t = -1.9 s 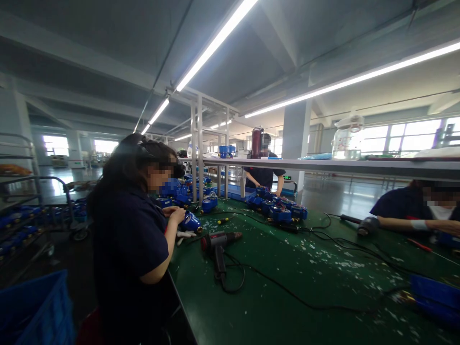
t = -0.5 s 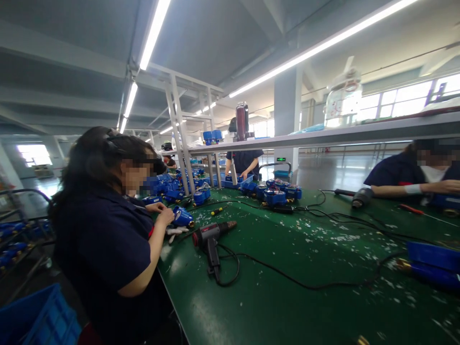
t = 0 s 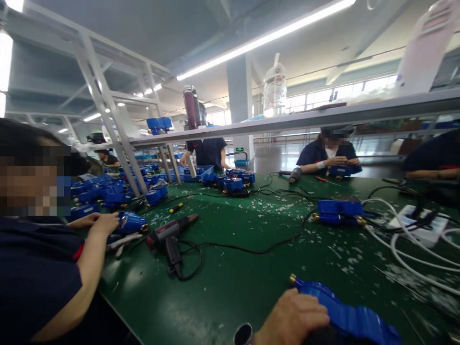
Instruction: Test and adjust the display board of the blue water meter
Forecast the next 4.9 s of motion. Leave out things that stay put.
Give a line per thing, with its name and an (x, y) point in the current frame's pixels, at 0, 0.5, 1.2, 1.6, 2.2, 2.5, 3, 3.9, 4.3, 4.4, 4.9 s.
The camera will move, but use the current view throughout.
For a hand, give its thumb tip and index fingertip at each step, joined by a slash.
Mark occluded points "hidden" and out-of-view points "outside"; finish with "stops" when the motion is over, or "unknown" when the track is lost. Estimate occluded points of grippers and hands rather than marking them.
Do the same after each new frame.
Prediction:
blue water meter body: (344, 316) (342, 336) (325, 311) (327, 308) (326, 306) (325, 306) (327, 303) (325, 301) (325, 301) (325, 301) (327, 305)
left hand: outside/(330, 318) outside/(314, 289) (312, 315)/(306, 280) (312, 314)/(307, 281) (312, 312)/(306, 278) stops

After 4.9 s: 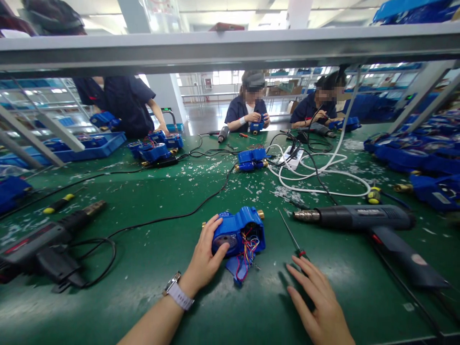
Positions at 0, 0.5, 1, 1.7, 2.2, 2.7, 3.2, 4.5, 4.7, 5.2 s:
display board in blue casing: (238, 268) (238, 268) (238, 268) (246, 272) (268, 279) (273, 275) (256, 291) (250, 278) stops
left hand: (226, 242)/(223, 220) (225, 241)/(222, 220) (225, 241)/(222, 220) (225, 241)/(222, 219) (225, 242)/(222, 220) (226, 242)/(222, 220) (245, 314)/(240, 281) (243, 278)/(252, 271) (244, 275)/(249, 271) (244, 275)/(248, 266)
right hand: (292, 287)/(287, 268) (288, 279)/(284, 261) (272, 288)/(278, 258) (252, 281)/(265, 246) (282, 258)/(265, 245) (287, 251)/(263, 254) (266, 278)/(261, 245) (264, 269)/(260, 255) stops

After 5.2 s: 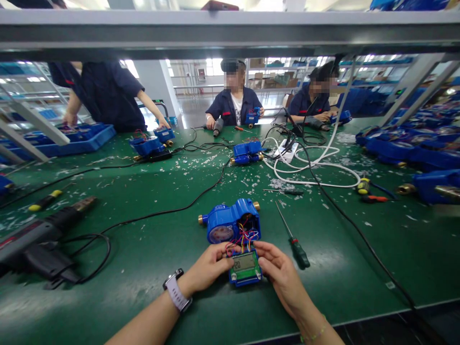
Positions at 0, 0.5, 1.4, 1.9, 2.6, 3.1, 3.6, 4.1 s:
left hand: (240, 263)/(244, 255) (243, 267)/(249, 256) (244, 301)/(248, 252) (247, 303)/(249, 263) (248, 301)/(252, 269) (247, 295)/(244, 277) (245, 291)/(241, 276) (244, 289)/(242, 279)
right hand: (259, 257)/(253, 244) (255, 260)/(250, 245) (255, 252)/(250, 247) (261, 246)/(251, 244) (261, 267)/(255, 252) stops

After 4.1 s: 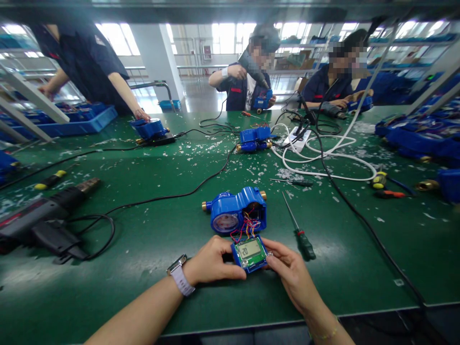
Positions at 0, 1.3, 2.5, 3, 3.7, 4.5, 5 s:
left hand: (249, 279)/(245, 267) (245, 265)/(234, 274) (252, 286)/(248, 240) (252, 287)/(247, 239) (248, 282)/(250, 241) (247, 272)/(253, 247) (246, 272)/(252, 248)
right hand: (266, 254)/(259, 240) (263, 255)/(258, 238) (266, 255)/(259, 239) (266, 256)/(259, 239) (258, 260)/(257, 238) stops

